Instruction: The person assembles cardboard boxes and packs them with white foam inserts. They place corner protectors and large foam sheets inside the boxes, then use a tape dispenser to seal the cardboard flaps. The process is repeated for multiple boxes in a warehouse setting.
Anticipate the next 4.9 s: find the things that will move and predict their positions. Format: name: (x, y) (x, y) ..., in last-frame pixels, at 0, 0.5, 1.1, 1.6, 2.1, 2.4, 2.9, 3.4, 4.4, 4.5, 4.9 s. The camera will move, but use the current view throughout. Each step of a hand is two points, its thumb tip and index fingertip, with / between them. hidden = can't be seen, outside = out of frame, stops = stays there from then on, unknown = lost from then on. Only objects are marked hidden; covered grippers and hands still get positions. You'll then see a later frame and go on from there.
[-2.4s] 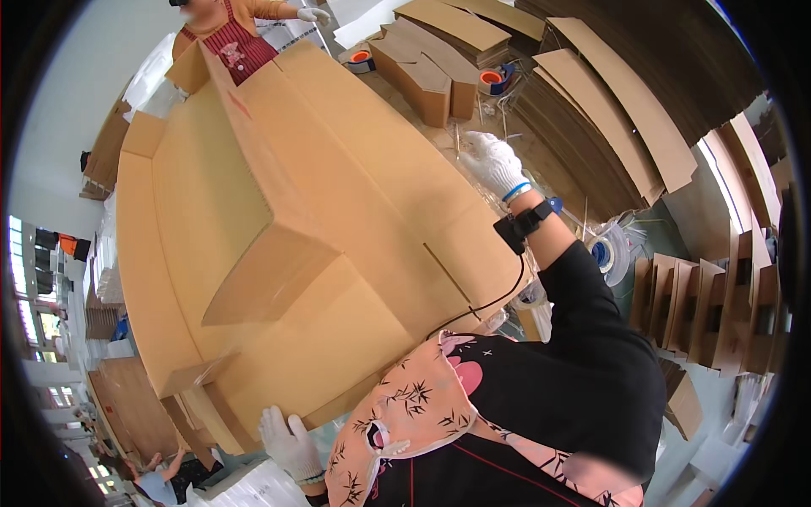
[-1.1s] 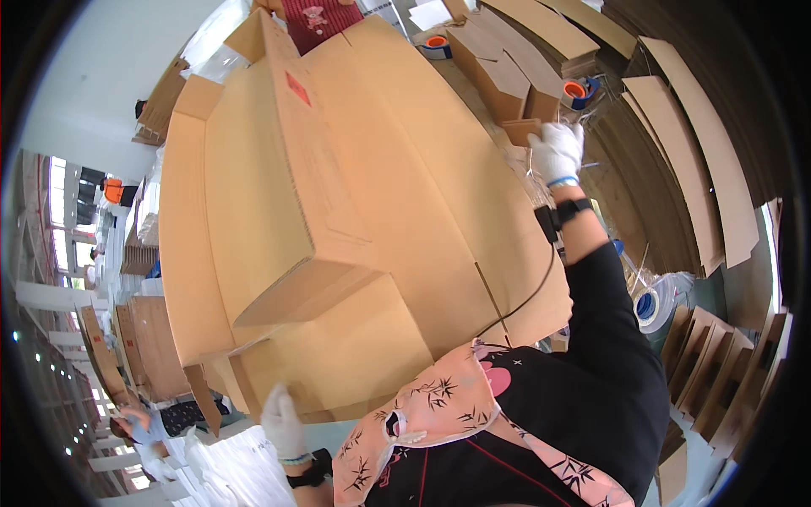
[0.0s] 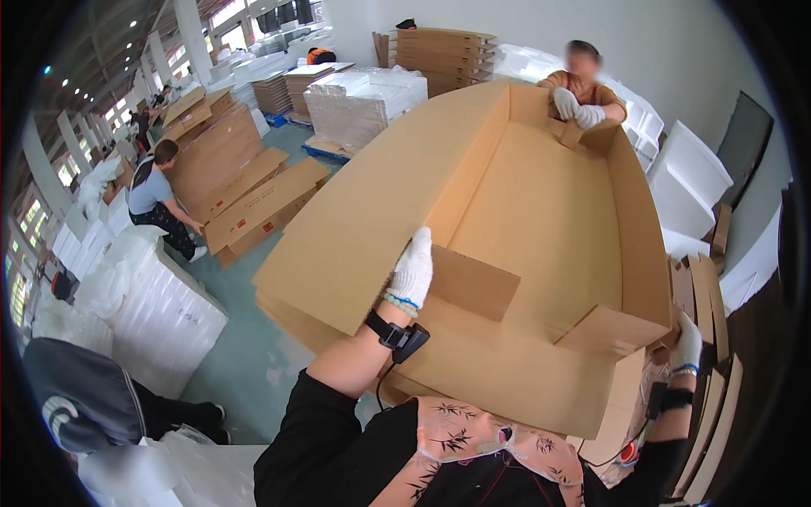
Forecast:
large cardboard box: (520, 241) (482, 244) (450, 227) (455, 240) (474, 238) (494, 238) (503, 226) (540, 256) (543, 254) (543, 250) (524, 275)
small folded cardboard piece: (667, 335) (644, 201) (552, 207) (471, 215) (475, 242) (482, 242) (556, 268) (635, 323) hidden hidden hidden
left hand: (423, 228)/(417, 222) (461, 227)/(461, 235) (469, 221)/(461, 218) (465, 224)/(465, 228) (466, 234)/(463, 236) (450, 229)/(444, 237) (448, 231)/(442, 233) (423, 223)/(426, 223) (429, 302)/(418, 283) (447, 304)/(431, 282) (471, 329)/(455, 312)
right hand: (684, 314)/(678, 309) (690, 192)/(679, 175) (466, 204)/(464, 220) (480, 226)/(478, 230) (459, 228)/(457, 226) (482, 231)/(482, 215) (578, 246)/(560, 228) (634, 310)/(644, 325) (680, 464)/(687, 472) (675, 469)/(678, 476) (707, 437)/(705, 445)

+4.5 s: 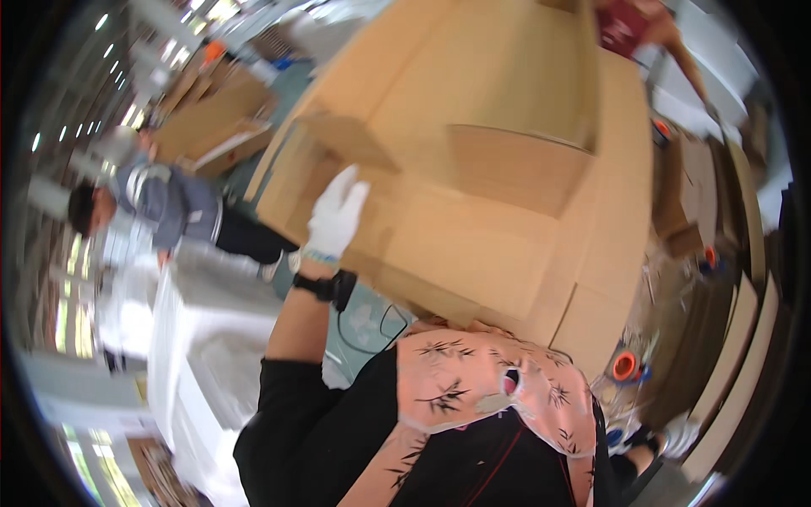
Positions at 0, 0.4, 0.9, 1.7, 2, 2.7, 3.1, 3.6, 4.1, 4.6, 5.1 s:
large cardboard box: (456, 114) (439, 145) (439, 145) (481, 116) (493, 119) (489, 96) (462, 100) stops
short cardboard strip: hidden hidden hidden (409, 135) (405, 150) (295, 166) stops
left hand: (363, 187)/(353, 171) (396, 209)/(386, 195) (367, 184)/(377, 159) (326, 148)/(328, 131) (360, 161)/(356, 135) (341, 142)/(344, 112) (369, 146)/(387, 107) (471, 231)/(474, 188) (556, 426)/(567, 396) (571, 427)/(594, 405) (536, 457)/(548, 443)
right hand: (691, 410)/(694, 421) (726, 384)/(724, 393) unknown

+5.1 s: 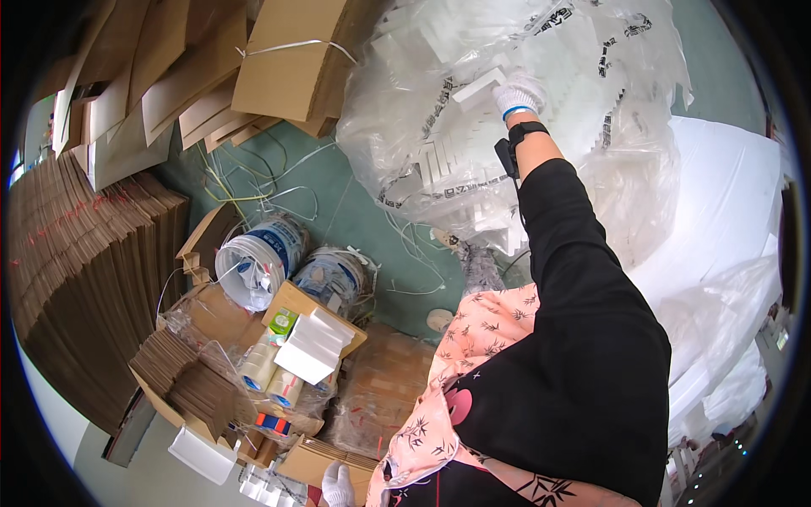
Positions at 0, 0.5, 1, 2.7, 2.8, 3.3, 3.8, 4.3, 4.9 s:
white foam corner protector: (483, 84) (548, 177) (272, 290) outside stops
left hand: (344, 471)/(337, 462) (355, 458)/(348, 449) (369, 495)/(342, 481) outside outside outside outside outside (441, 502)/outside
right hand: (506, 87)/(515, 78) (571, 184)/(574, 183) (299, 323)/(279, 278) outside outside outside outside outside (316, 353)/(312, 331)

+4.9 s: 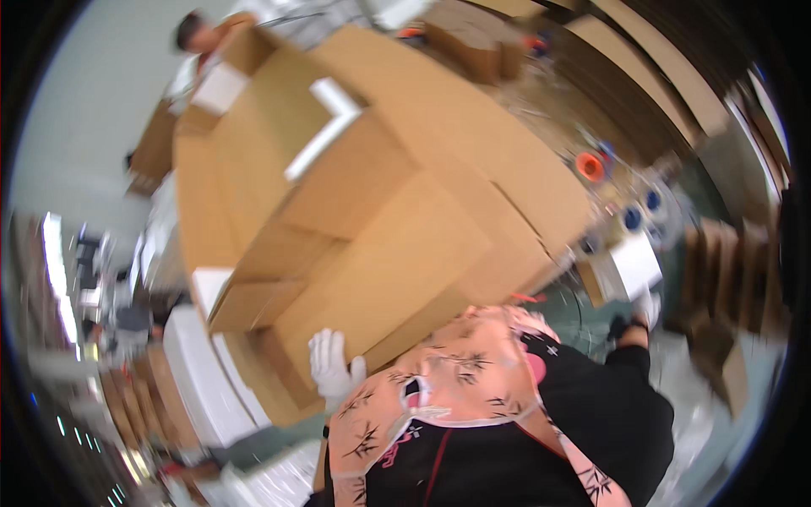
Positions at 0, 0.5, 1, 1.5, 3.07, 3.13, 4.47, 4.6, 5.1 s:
large cardboard box: (279, 203) (263, 195) (269, 191) (265, 207) (271, 188) (269, 188) (293, 147) (294, 147) (286, 163)
left hand: (355, 357)/(336, 335) (360, 354)/(339, 332) (363, 358)/(342, 336) (368, 356)/(344, 334) (349, 342)/(336, 315) (347, 343)/(335, 313) (367, 281)/(333, 285) (367, 279)/(332, 285) (352, 289)/(323, 289)
right hand: (633, 281)/(640, 283) (538, 264)/(540, 268) (552, 274)/(551, 277) (591, 225)/(588, 223) (491, 282)/(487, 256) (514, 296)/(515, 274) (695, 128)/(695, 115) (693, 129)/(693, 120) (703, 116)/(705, 111)

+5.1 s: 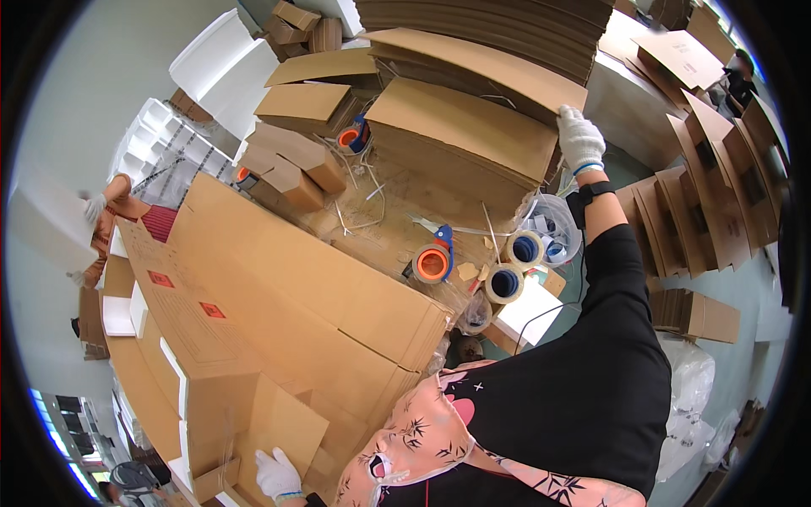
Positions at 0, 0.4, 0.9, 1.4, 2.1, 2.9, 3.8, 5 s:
large cardboard box: (190, 374) (193, 374) (206, 359) stops
long cardboard strip with end flaps: (488, 66) (340, 102) outside (96, 442) (131, 440) (199, 447) (183, 433) (183, 433)
left hand: (278, 452)/(260, 455) (256, 473)/(248, 461) unknown
right hand: (562, 117)/(564, 109) (544, 150)/(527, 136) (270, 431)/(262, 415) (114, 478)/(103, 449) (124, 373)/(115, 343) (200, 384)/(213, 368) (169, 345)/(166, 326) outside

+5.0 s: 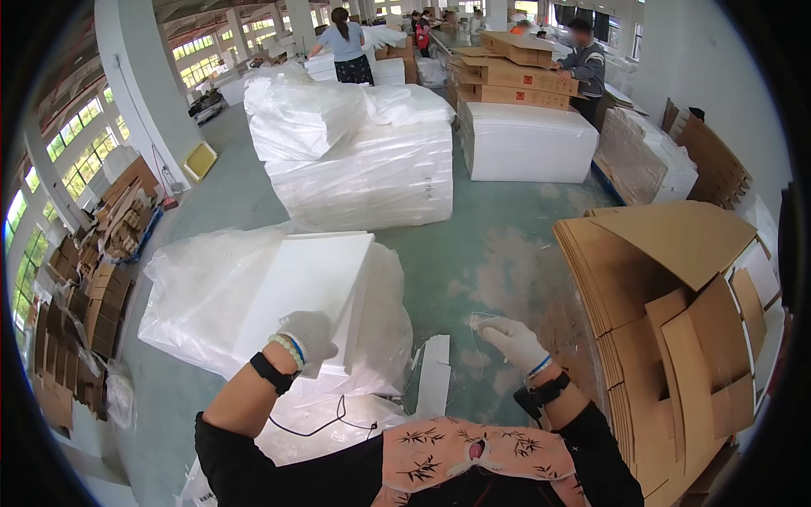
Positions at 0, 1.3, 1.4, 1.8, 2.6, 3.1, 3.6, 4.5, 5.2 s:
large cardboard box: (703, 330) (703, 330) (703, 330) (703, 330) (697, 374) (699, 380) (697, 371) (681, 341) (685, 306)
large white foam sheet: (304, 294) hidden hidden hidden (760, 310) (750, 320) (743, 326) (745, 333) (745, 333)
left hand: (332, 347)/(320, 332) (669, 369)/(671, 357) (684, 366)/(689, 355) (703, 352)/(707, 344) (675, 353)/(678, 350) (674, 351)/(680, 348) (679, 347)/(682, 342) (629, 334)/(624, 329) (567, 379)/(560, 372)

